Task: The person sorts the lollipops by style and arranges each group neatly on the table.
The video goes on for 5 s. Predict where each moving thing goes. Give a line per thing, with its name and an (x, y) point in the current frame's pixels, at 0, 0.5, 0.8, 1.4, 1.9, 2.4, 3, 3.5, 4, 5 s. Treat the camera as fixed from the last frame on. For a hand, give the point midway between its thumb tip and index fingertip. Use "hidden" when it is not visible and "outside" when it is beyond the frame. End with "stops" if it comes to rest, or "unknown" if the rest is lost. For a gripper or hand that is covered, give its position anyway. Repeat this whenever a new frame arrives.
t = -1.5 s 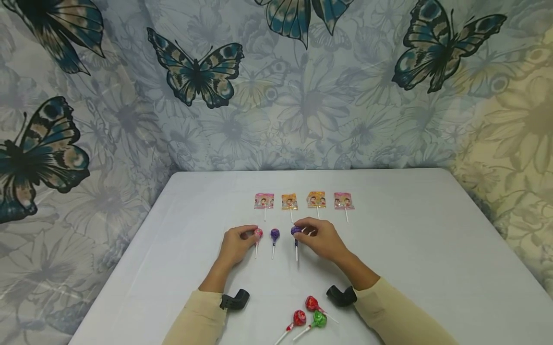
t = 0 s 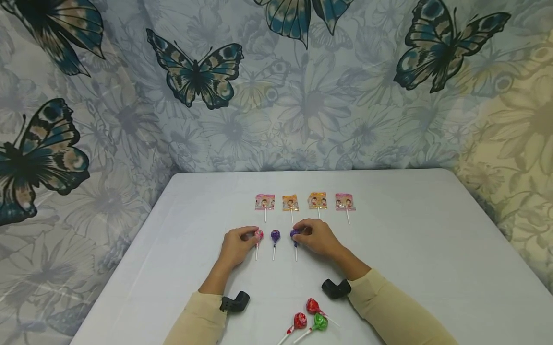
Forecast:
right hand: (301, 235) (302, 235) (302, 235) (303, 234) (303, 234) (303, 233) (305, 231) (312, 242) (316, 261) (314, 308)

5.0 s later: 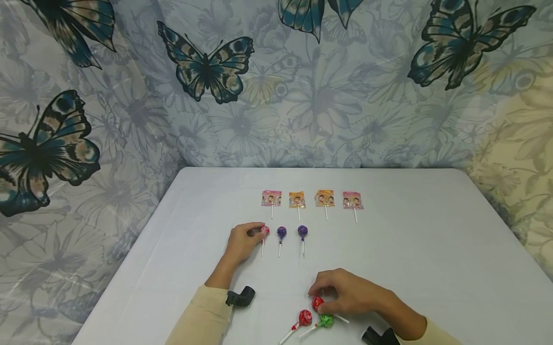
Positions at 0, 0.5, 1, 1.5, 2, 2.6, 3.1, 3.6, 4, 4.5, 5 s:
red round lollipop: (318, 304) (319, 301) (319, 288) (320, 273) (326, 247) (322, 230) (320, 229) (319, 231) stops
right hand: (321, 307) (324, 305) (322, 293) (323, 276) (331, 249) (328, 230) (327, 228) stops

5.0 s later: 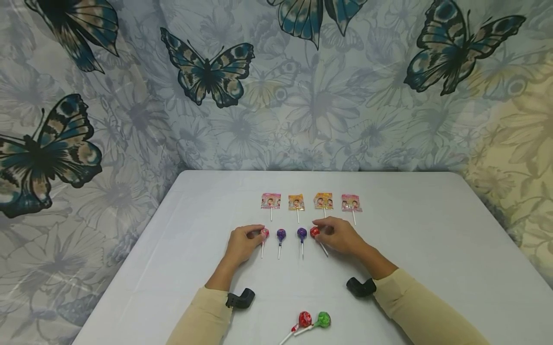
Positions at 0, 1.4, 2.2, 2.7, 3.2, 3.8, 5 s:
green round lollipop: (323, 320) (323, 320) (323, 320) (323, 320) (323, 320) (323, 316) (326, 286)
right hand: (323, 232) (331, 228) (331, 256) (330, 293) (333, 314) (332, 317) (328, 287)

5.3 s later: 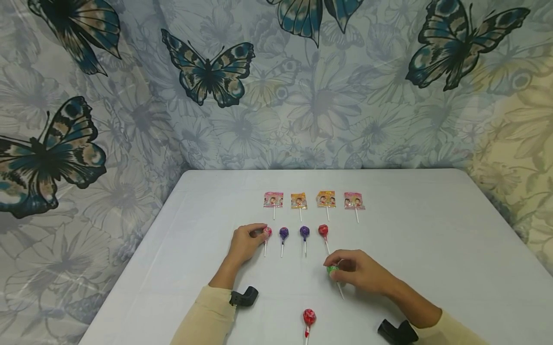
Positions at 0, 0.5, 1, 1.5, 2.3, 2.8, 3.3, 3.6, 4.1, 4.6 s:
green round lollipop: (333, 272) (343, 249) (346, 232) stops
right hand: (334, 272) (346, 249) (353, 233) (351, 228) (349, 227) (349, 229) stops

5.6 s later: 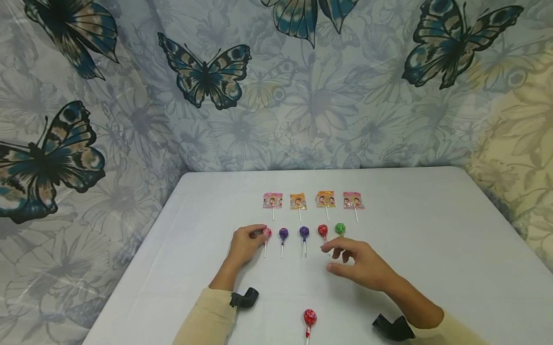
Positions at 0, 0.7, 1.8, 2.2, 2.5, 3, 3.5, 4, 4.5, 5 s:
red round lollipop: (310, 319) (310, 319) (310, 319) (311, 320) (308, 314) (311, 302) (313, 289) (324, 266) (345, 242) (356, 229)
right hand: (331, 260) (317, 296) (316, 319) (318, 322) (317, 314) (316, 300) (316, 289) (330, 266) (350, 242) (362, 228)

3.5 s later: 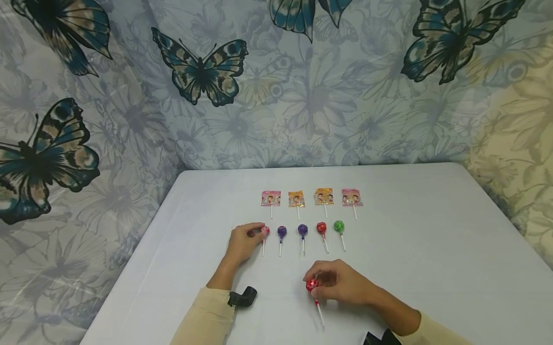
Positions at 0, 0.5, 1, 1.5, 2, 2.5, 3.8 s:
red round lollipop: (312, 287) (322, 264) (343, 239) (355, 227) stops
right hand: (315, 288) (328, 265) (349, 240) (361, 226) (364, 224) stops

